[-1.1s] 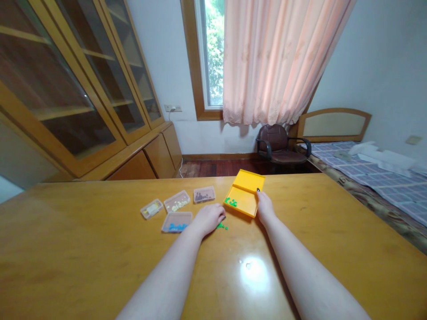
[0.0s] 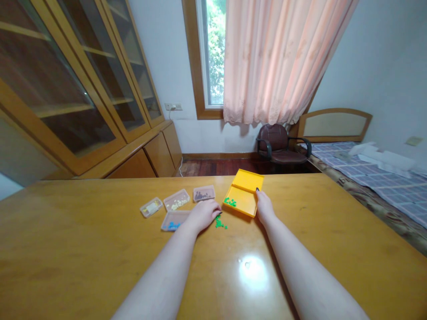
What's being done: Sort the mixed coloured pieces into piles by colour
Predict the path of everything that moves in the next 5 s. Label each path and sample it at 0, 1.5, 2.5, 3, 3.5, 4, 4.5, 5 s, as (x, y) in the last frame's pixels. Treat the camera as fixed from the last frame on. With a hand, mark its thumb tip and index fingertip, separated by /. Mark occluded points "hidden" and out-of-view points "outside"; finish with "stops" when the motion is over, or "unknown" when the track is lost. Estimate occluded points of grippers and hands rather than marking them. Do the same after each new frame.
left hand: (220, 212)/(221, 213) (226, 209)/(229, 204) (228, 218)/(227, 220) (221, 205)/(224, 204) (221, 223)/(220, 223) (225, 223)/(225, 222) (225, 208)/(226, 206) (205, 208)/(207, 209)

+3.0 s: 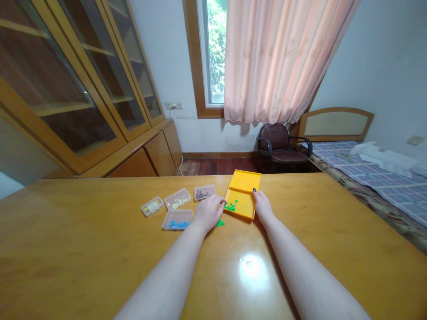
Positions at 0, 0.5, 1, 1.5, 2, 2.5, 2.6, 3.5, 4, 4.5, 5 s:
left hand: (222, 205)/(225, 204) (222, 222)/(221, 223) (226, 222)/(226, 222) (226, 207)/(227, 205) (206, 207)/(208, 209) (210, 208)/(214, 207) (210, 210)/(214, 210) (215, 206)/(216, 207) (222, 206)/(224, 204) (218, 219)/(222, 219) (221, 224)/(221, 224)

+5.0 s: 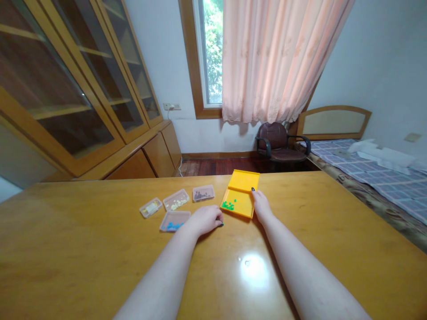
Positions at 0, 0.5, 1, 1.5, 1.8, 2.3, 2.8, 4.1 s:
left hand: (221, 224)/(221, 224) (222, 220)/(222, 222) (223, 218)/(223, 220) (223, 221)/(222, 220) (221, 221)/(222, 221) (223, 218)/(224, 217) (217, 210)/(218, 206) (219, 225)/(219, 224)

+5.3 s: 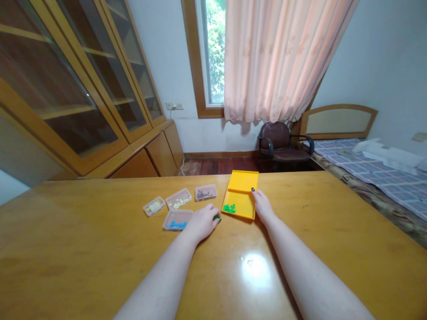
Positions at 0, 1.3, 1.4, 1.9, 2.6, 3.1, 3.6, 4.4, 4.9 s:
left hand: (219, 220)/(219, 218) (217, 214)/(217, 213) (218, 214)/(217, 214) (218, 212)/(217, 214) (222, 207)/(224, 199) (212, 212)/(214, 212) (216, 216)/(218, 217) (217, 215)/(217, 218) (217, 222)/(217, 218)

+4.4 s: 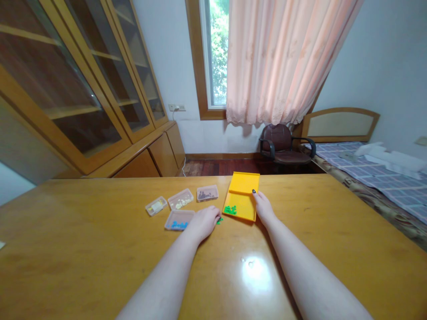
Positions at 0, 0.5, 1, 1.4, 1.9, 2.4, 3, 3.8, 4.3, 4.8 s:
left hand: (218, 216)/(219, 219) (218, 223)/(218, 219) (217, 223)/(218, 221) (219, 224)/(220, 221) (217, 220)/(218, 221) (217, 217)/(217, 218) (217, 221)/(217, 224) (219, 220)/(219, 220) (218, 217)/(217, 220) (215, 202)/(218, 198)

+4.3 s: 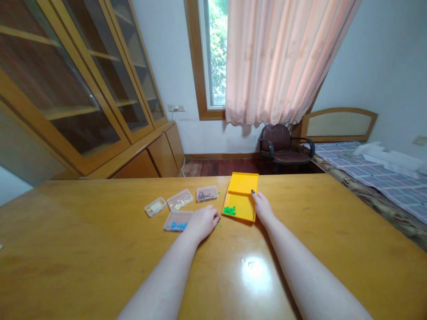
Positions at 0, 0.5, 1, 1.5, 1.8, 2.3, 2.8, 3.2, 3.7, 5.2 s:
left hand: (217, 218)/(217, 220) (215, 203)/(217, 198) (221, 200)/(221, 195) (222, 202)/(223, 202) (220, 206)/(223, 208) (217, 210)/(219, 211) (220, 220)/(217, 204) (219, 228)/(208, 211) (210, 217)/(213, 215) (217, 214)/(217, 215)

